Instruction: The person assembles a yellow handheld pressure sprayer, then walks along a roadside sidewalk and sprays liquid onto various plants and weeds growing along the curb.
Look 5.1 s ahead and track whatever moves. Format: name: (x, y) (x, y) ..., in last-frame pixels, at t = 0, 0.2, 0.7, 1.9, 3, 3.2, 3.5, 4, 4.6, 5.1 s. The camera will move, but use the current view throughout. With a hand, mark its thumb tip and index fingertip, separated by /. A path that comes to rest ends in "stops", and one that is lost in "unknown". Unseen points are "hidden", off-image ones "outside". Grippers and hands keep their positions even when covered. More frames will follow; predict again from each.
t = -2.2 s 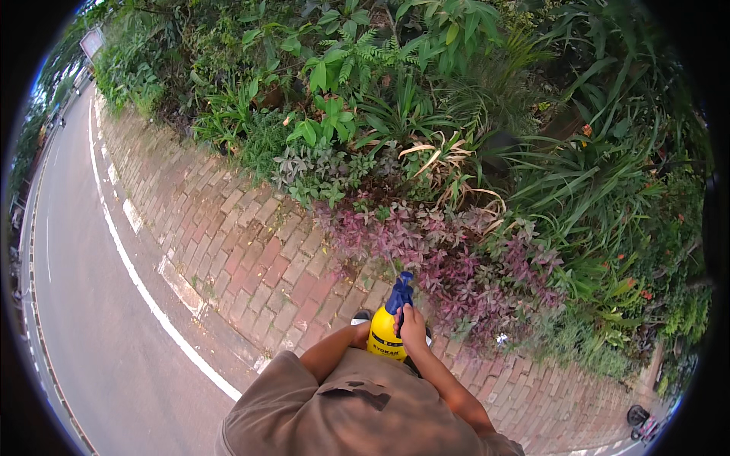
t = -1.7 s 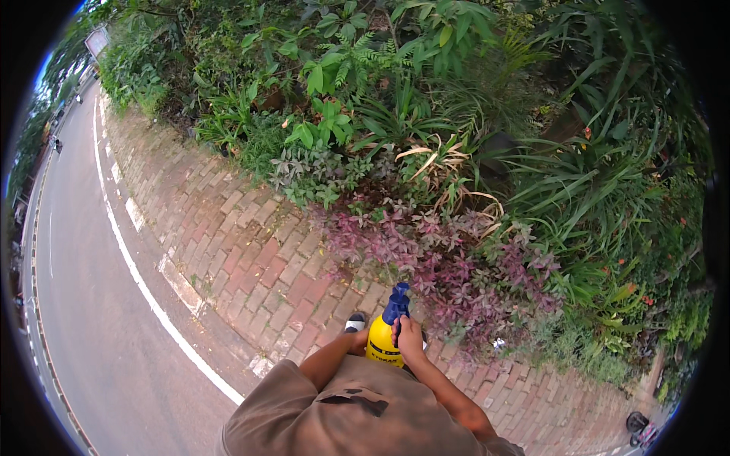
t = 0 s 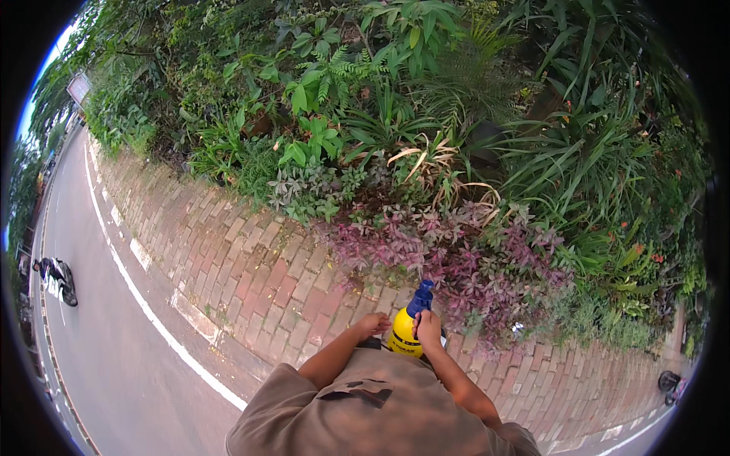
yellow pressure sprayer with blue pump head: (408, 326) (418, 327) (429, 329) (481, 336) (521, 382) (538, 373) (545, 379) (559, 362) (581, 352) (579, 347)
left hand: (386, 315)/(390, 319) (394, 314)/(398, 318) (402, 314)/(406, 318) (471, 318)/(465, 314) (543, 371)/(526, 374) (553, 363)/(540, 359) (555, 366)/(542, 368) (583, 334)/(568, 336) (610, 313)/(592, 328) (596, 330)/(584, 330)
right hand: (421, 312)/(415, 319) (428, 314)/(422, 321) (442, 318)/(435, 324) (471, 336)/(467, 337) (511, 388)/(511, 385) (523, 387)/(523, 383) (542, 384)/(540, 380) (554, 372)/(554, 371) (567, 365)/(562, 363) (570, 357)/(567, 356)

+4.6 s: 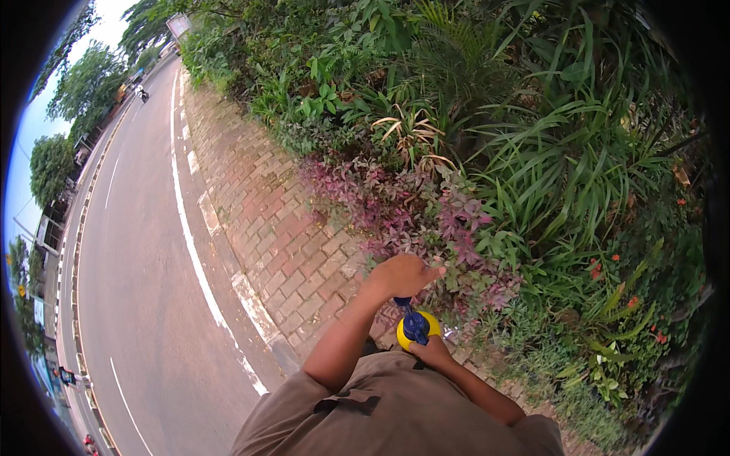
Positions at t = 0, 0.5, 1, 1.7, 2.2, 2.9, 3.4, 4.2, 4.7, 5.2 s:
yellow pressure sprayer with blue pump head: (417, 328) (439, 337) (416, 317) (415, 319) (437, 324) (431, 324) (427, 329) (434, 328) (430, 318) (397, 314)
left hand: (443, 272)/(418, 286) (464, 323)/(451, 317) (458, 240)/(432, 259) (451, 292)/(434, 287) (486, 283)/(462, 283) (469, 285)/(437, 287) (464, 314)/(447, 311) (473, 297)/(451, 301) (395, 271)/(405, 279) (393, 304)/(402, 315)
right hand: (411, 347)/(416, 347) (424, 344)/(427, 344) (414, 328)/(417, 333) (412, 324)/(414, 328) (426, 334)/(430, 342) (421, 338)/(426, 344) (417, 338)/(421, 343) (422, 339)/(426, 346) (427, 311)/(422, 317) (397, 297)/(391, 303)

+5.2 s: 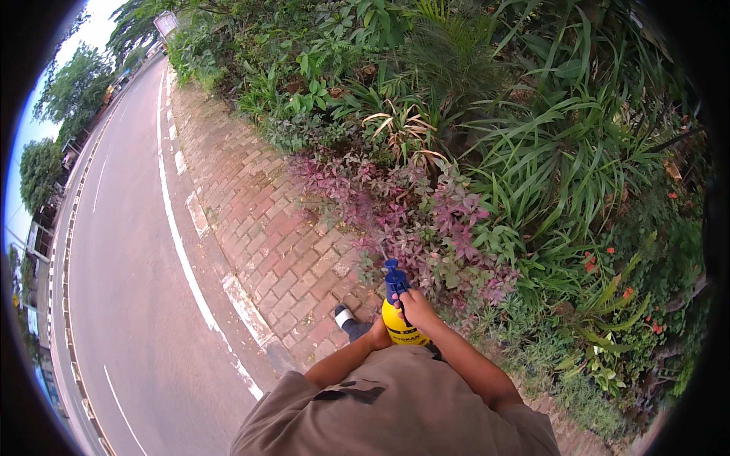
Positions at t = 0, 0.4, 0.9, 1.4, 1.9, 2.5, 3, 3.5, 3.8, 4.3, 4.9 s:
yellow pressure sprayer with blue pump head: (399, 312) (394, 316) (403, 321) (401, 323) (400, 323) (402, 323) (400, 323) (400, 323) (397, 324) (405, 326) (399, 324)
left hand: (394, 302)/(404, 313) (390, 309)/(395, 321) (402, 315)/(405, 321) (402, 318)/(404, 324) (401, 319)/(403, 323) (401, 317)/(403, 323) (399, 316)/(410, 322) (398, 313)/(406, 322) (393, 313)/(410, 320) (400, 319)/(412, 326) (395, 321)/(410, 329)
right hand: (400, 295)/(394, 302) (396, 294)/(391, 307) (407, 307)/(403, 316) (405, 310)/(402, 321) (405, 308)/(400, 318) (407, 308)/(403, 318) (409, 309)/(404, 319) (406, 310)/(401, 319) (403, 311)/(399, 321) (414, 313)/(409, 324) (418, 308)/(408, 315)

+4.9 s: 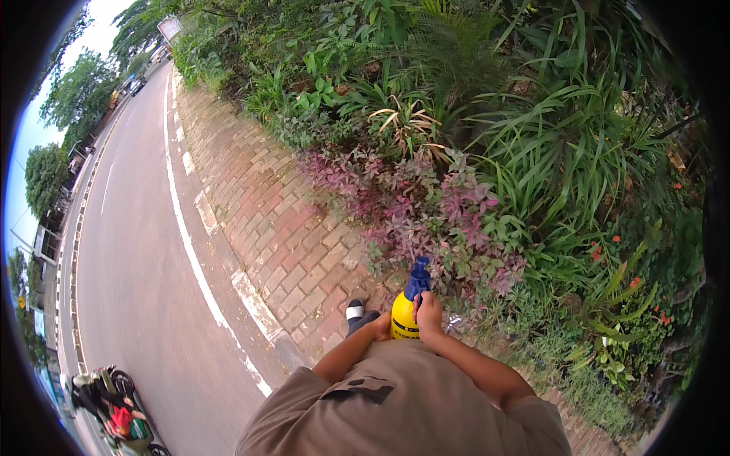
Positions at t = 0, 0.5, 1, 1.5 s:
yellow pressure sprayer with blue pump head: (408, 310) (367, 295) (339, 290) (344, 292)
left hand: (404, 308)/(419, 317) (367, 293)/(380, 307) (344, 293)/(351, 300) (349, 295)/(359, 311)
right hand: (426, 292)/(417, 300) (378, 280)/(371, 287) (351, 270)/(343, 277) (356, 270)/(348, 276)

